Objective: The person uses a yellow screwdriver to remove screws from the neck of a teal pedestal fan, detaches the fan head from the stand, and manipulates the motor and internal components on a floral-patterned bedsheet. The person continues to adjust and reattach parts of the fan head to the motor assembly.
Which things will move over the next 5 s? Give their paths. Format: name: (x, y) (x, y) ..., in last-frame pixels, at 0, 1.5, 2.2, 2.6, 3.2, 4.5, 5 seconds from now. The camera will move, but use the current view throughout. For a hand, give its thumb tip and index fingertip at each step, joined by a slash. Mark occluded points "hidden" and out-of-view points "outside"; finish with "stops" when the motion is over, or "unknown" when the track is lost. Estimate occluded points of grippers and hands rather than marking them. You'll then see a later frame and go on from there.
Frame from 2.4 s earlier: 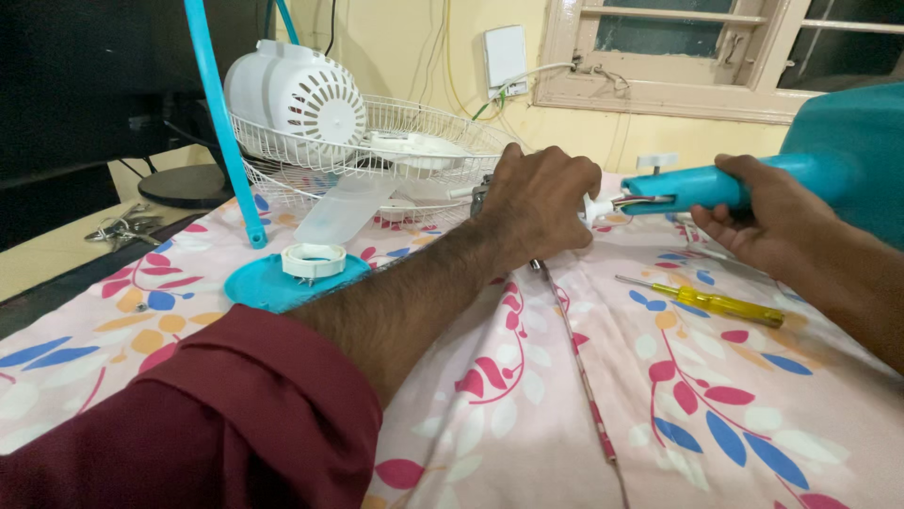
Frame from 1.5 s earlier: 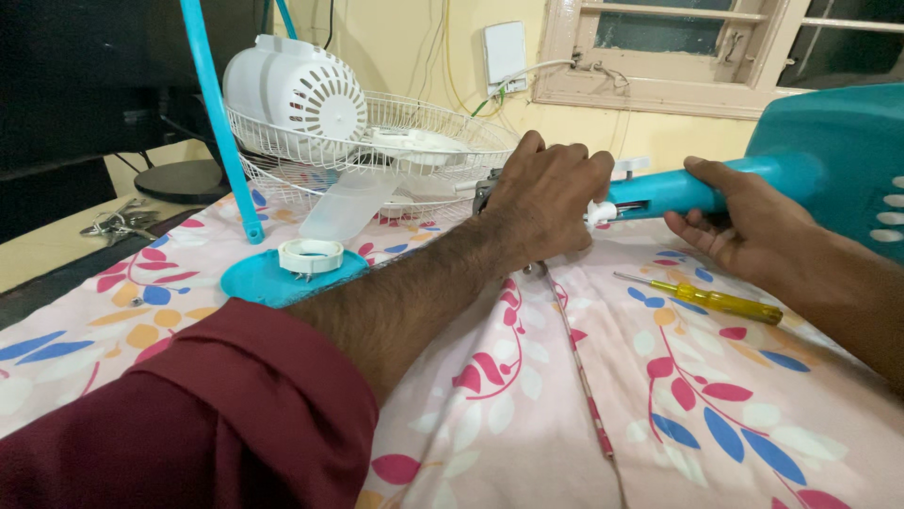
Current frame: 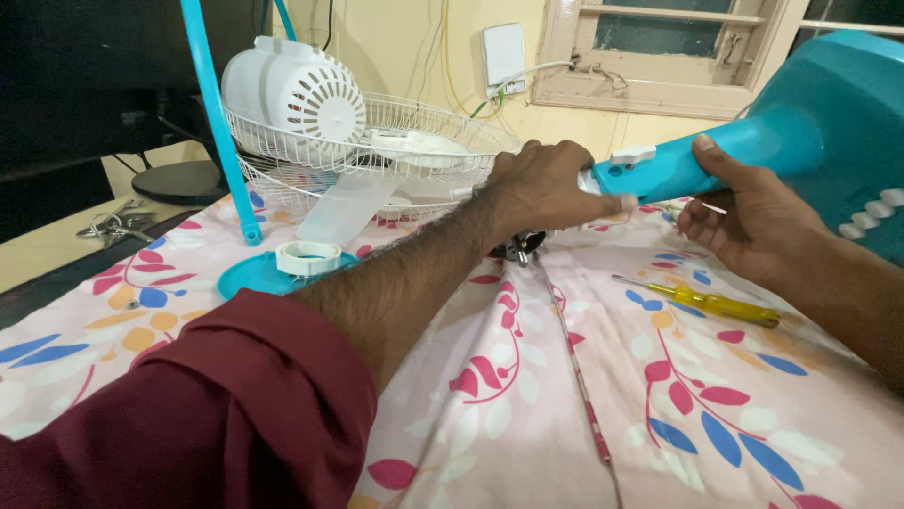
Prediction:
teal fan stand with base: (794, 141) (803, 140) (799, 145) (797, 149) (775, 124) (774, 151) (775, 151)
metal bolt: hidden hidden hidden hidden (758, 255) (745, 256) (789, 266)
left hand: (624, 216)/(580, 176) (635, 206)/(595, 184) (625, 202)/(593, 184) (626, 202)/(590, 169) (622, 194)/(576, 175) (624, 214)/(583, 192) (627, 214)/(585, 196)
right hand: (698, 141)/(698, 171) (637, 201)/(635, 137) (835, 294)/(844, 297) (842, 282)/(852, 283) (860, 262)/(871, 261) (770, 265)/(760, 255) (833, 282)/(817, 273)

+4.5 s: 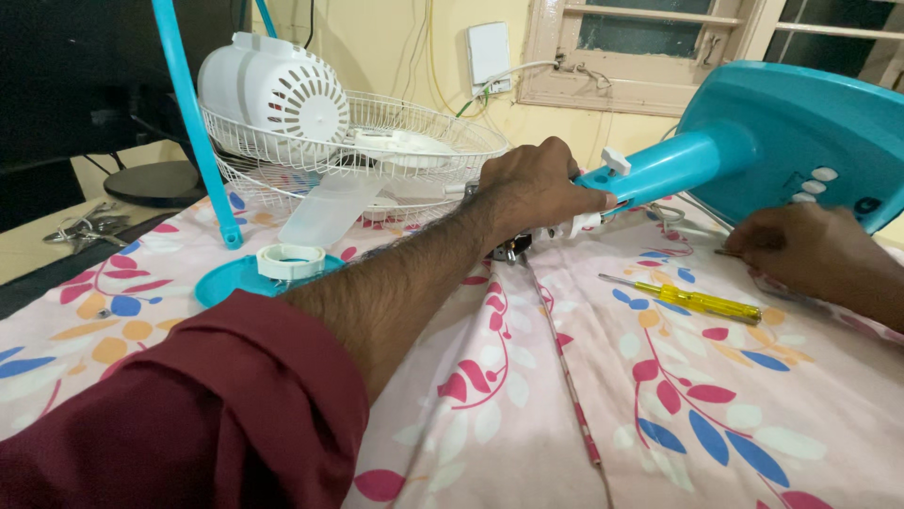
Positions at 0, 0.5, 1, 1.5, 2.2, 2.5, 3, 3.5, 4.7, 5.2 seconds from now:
teal fan stand with base: (751, 150) (753, 150) (751, 150) (752, 151) (753, 153) (734, 143) (772, 139) (776, 130) (766, 132) (777, 128)
metal bolt: (726, 253) (768, 262) (807, 270) (842, 278) (762, 243) (719, 225) (631, 187) (649, 188) (675, 199) (656, 186)
left hand: (608, 213)/(567, 191) (610, 213)/(569, 194) (609, 211)/(570, 194) (611, 211)/(570, 193) (610, 212)/(566, 186) (612, 212)/(570, 191) (610, 209)/(569, 194) (607, 208)/(560, 172) (603, 202)/(571, 166) (593, 182)/(594, 136)
right hand: (750, 262)/(740, 252) (810, 277)/(794, 269) (813, 220)/(794, 210) (849, 239)/(832, 240) (818, 290)/(822, 291) (736, 185)/(733, 181) (627, 164)/(623, 155) (648, 162)/(642, 157) (673, 189)/(657, 196) (665, 188)/(646, 189)

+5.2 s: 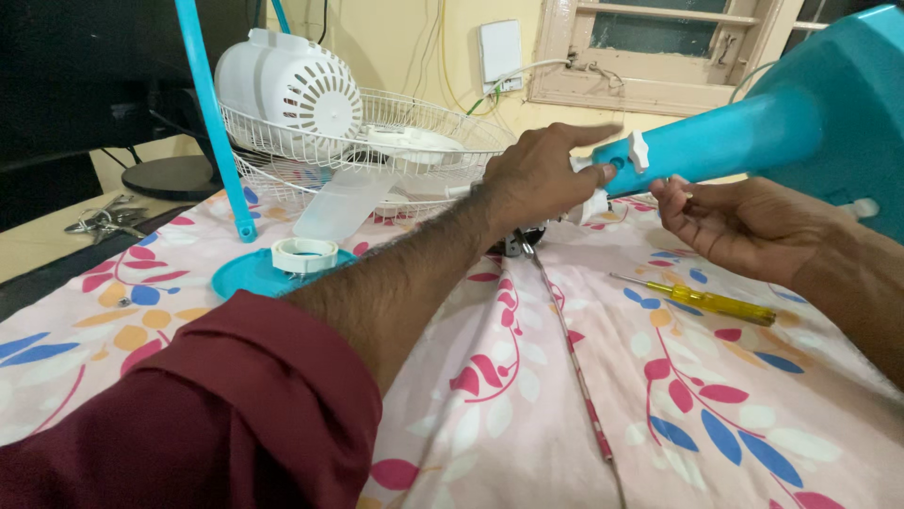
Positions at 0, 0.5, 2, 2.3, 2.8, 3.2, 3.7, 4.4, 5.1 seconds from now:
teal fan stand with base: (798, 124) (797, 127) (800, 111) (829, 116) (820, 119) (816, 118) (800, 128) stops
metal bolt: (670, 184) (675, 197) (663, 188) (614, 147) (611, 163) stops
left hand: (608, 178)/(609, 133) (617, 201)/(613, 145) (618, 206)/(609, 141) (616, 207)/(604, 146) stops
right hand: (679, 186)/(660, 186) (675, 189)/(662, 188) (682, 168)/(658, 176) (634, 139)/(629, 101) (621, 165)/(613, 102) (633, 159)/(625, 101) (650, 155)/(649, 62) (649, 260)/(653, 260) (622, 196)/(616, 201)

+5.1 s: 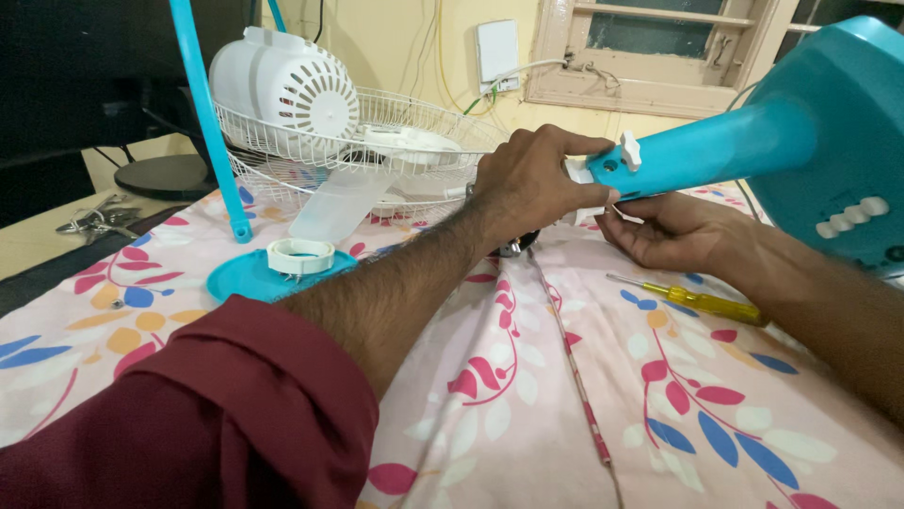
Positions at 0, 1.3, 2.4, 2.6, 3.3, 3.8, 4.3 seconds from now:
teal fan stand with base: (794, 136) (764, 151) (807, 170) (801, 180) (804, 184) (810, 156) (809, 157)
metal fan motor with white bracket: (516, 238) (513, 237) (502, 223) (498, 216) (502, 221) (499, 231) (499, 233)
left hand: (610, 204)/(601, 153) (597, 227)/(597, 172) (574, 212)/(580, 172) (576, 212)/(585, 167) (580, 220)/(588, 179) (582, 211)/(587, 154) (583, 213)/(585, 156)
right hand: (617, 198)/(611, 203) (609, 209)/(600, 206) (608, 205)/(596, 206) (613, 212)/(605, 210) (611, 212)/(601, 208) (605, 199)/(590, 200) (605, 195)/(594, 194)

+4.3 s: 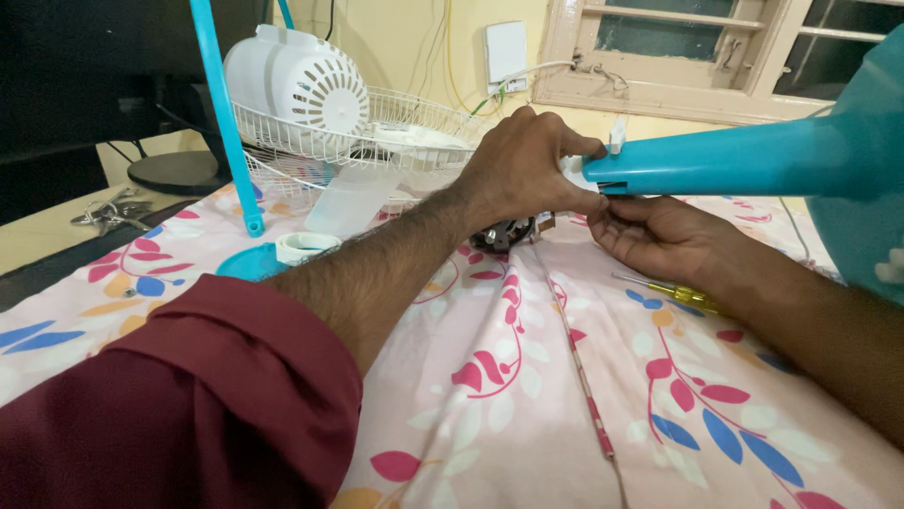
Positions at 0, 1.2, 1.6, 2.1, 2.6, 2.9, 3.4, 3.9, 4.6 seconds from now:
right hand: (615, 193)/(604, 192) (615, 201)/(602, 206) (602, 190)/(588, 201) (616, 206)/(600, 207) (610, 208)/(601, 208) (600, 218)/(592, 213) (600, 235)/(590, 217) (552, 235)/(546, 218) (567, 235)/(553, 224)

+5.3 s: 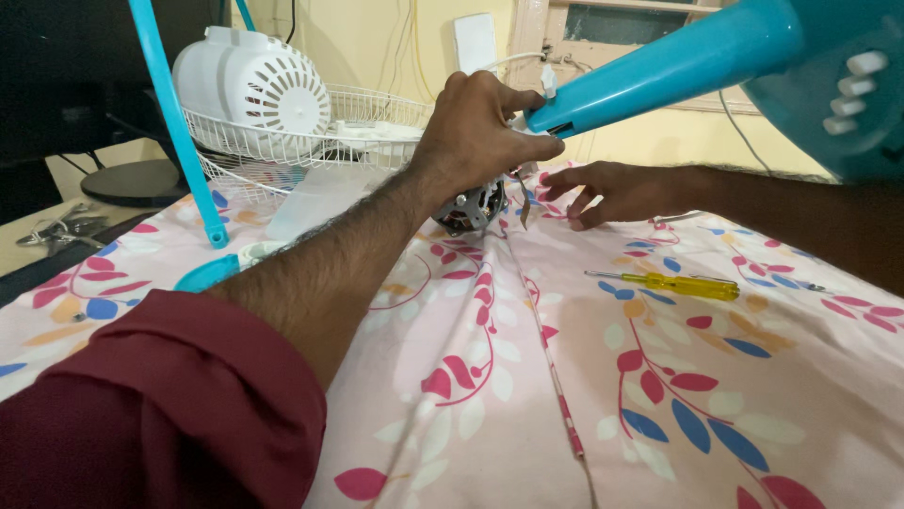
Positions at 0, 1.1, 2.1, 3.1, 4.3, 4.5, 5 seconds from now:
teal fan stand with base: (784, 42) (783, 109) (785, 125) (777, 133) (776, 143) (768, 160) (719, 111)
metal fan motor with white bracket: (473, 202) (476, 213) (477, 227) (477, 227) (476, 231) (478, 230) (486, 233)
left hand: (549, 149)/(537, 98) (559, 175)/(555, 120) (562, 194)/(565, 134) (554, 197)/(565, 140) (575, 206)/(563, 146) (576, 218)/(564, 159) (573, 215)/(558, 157)
right hand: (575, 227)/(543, 189) (568, 170)/(561, 171) (578, 184)/(568, 184) (574, 182)/(562, 185) (608, 168)/(573, 177) (638, 135)/(578, 179) (604, 144)/(567, 164)

